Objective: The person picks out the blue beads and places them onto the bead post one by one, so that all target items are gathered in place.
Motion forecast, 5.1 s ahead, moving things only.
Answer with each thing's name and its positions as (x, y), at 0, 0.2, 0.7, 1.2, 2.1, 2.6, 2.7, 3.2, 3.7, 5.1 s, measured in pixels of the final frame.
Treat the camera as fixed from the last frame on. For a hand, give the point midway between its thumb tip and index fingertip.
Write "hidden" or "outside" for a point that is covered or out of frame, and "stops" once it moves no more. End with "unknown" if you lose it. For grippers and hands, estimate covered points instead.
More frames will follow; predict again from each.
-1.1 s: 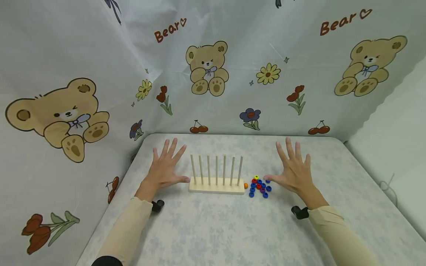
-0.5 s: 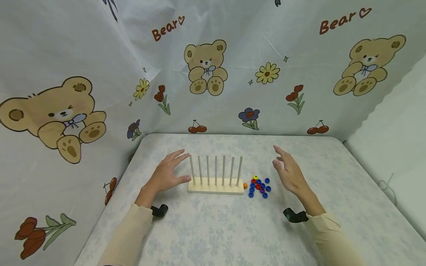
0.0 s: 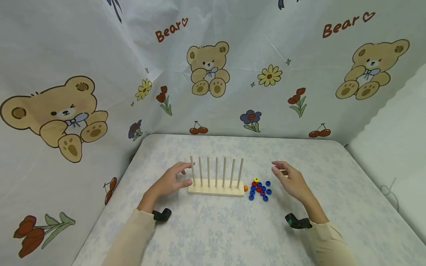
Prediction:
blue bead: (268, 183) (268, 183) (268, 183) (268, 183) (268, 183) (268, 183) (268, 183) (268, 175) (264, 158) (250, 150)
left hand: (195, 173) (196, 175) (198, 182) (197, 184) stops
right hand: (275, 166) (273, 170) (272, 177) (271, 181) (271, 184) (270, 185) (271, 185) (270, 176) (267, 159) (252, 152)

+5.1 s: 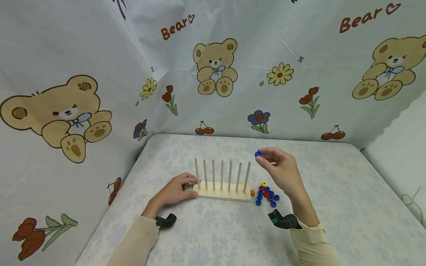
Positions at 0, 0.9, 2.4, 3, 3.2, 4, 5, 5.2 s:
blue bead: (258, 154) (250, 159) (250, 165) (244, 191) stops
right hand: (260, 156) (253, 161) (251, 167) (253, 165) (256, 164) (273, 162) (291, 172) (293, 176)

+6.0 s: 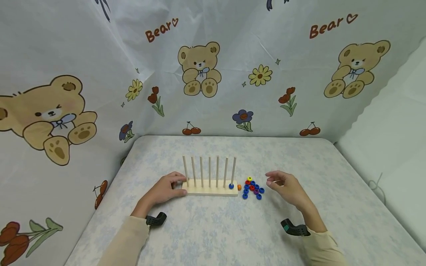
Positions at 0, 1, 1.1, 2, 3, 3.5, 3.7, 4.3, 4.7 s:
blue bead: (262, 191) (262, 191) (262, 191) (261, 190) (261, 190) (262, 188) (262, 188) (263, 178) (259, 168)
right hand: (270, 180) (266, 186) (266, 187) (264, 191) (264, 193) (264, 191) (264, 191) (265, 180) (262, 170)

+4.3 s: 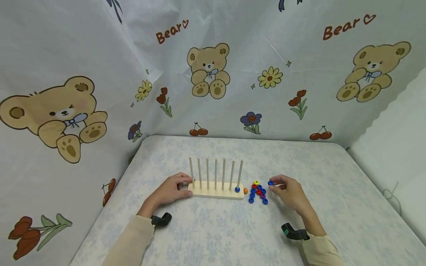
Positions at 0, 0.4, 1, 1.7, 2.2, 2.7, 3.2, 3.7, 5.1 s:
blue bead: (270, 183) (267, 173) (263, 161) (258, 154) (254, 152) (248, 154) (244, 157) (243, 159) (242, 163)
right hand: (272, 184) (270, 174) (266, 161) (260, 154) (256, 153) (249, 155) (246, 159) (244, 161) (244, 165)

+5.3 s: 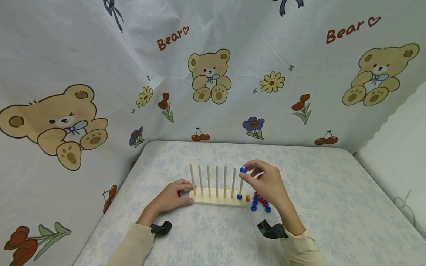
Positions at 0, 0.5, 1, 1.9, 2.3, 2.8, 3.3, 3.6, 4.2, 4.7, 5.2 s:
blue bead: (243, 170) (239, 193) stops

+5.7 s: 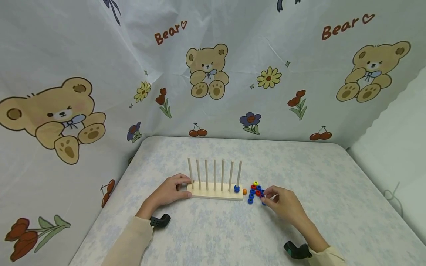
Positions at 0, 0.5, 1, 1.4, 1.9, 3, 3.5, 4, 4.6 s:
blue bead: (264, 203) (264, 202) (264, 202) (263, 202) (263, 202) (265, 199) (266, 191) (263, 181) (268, 166)
right hand: (266, 198) (265, 202) (265, 204) (265, 205) (266, 206) (268, 202) (269, 194) (265, 184) (272, 168)

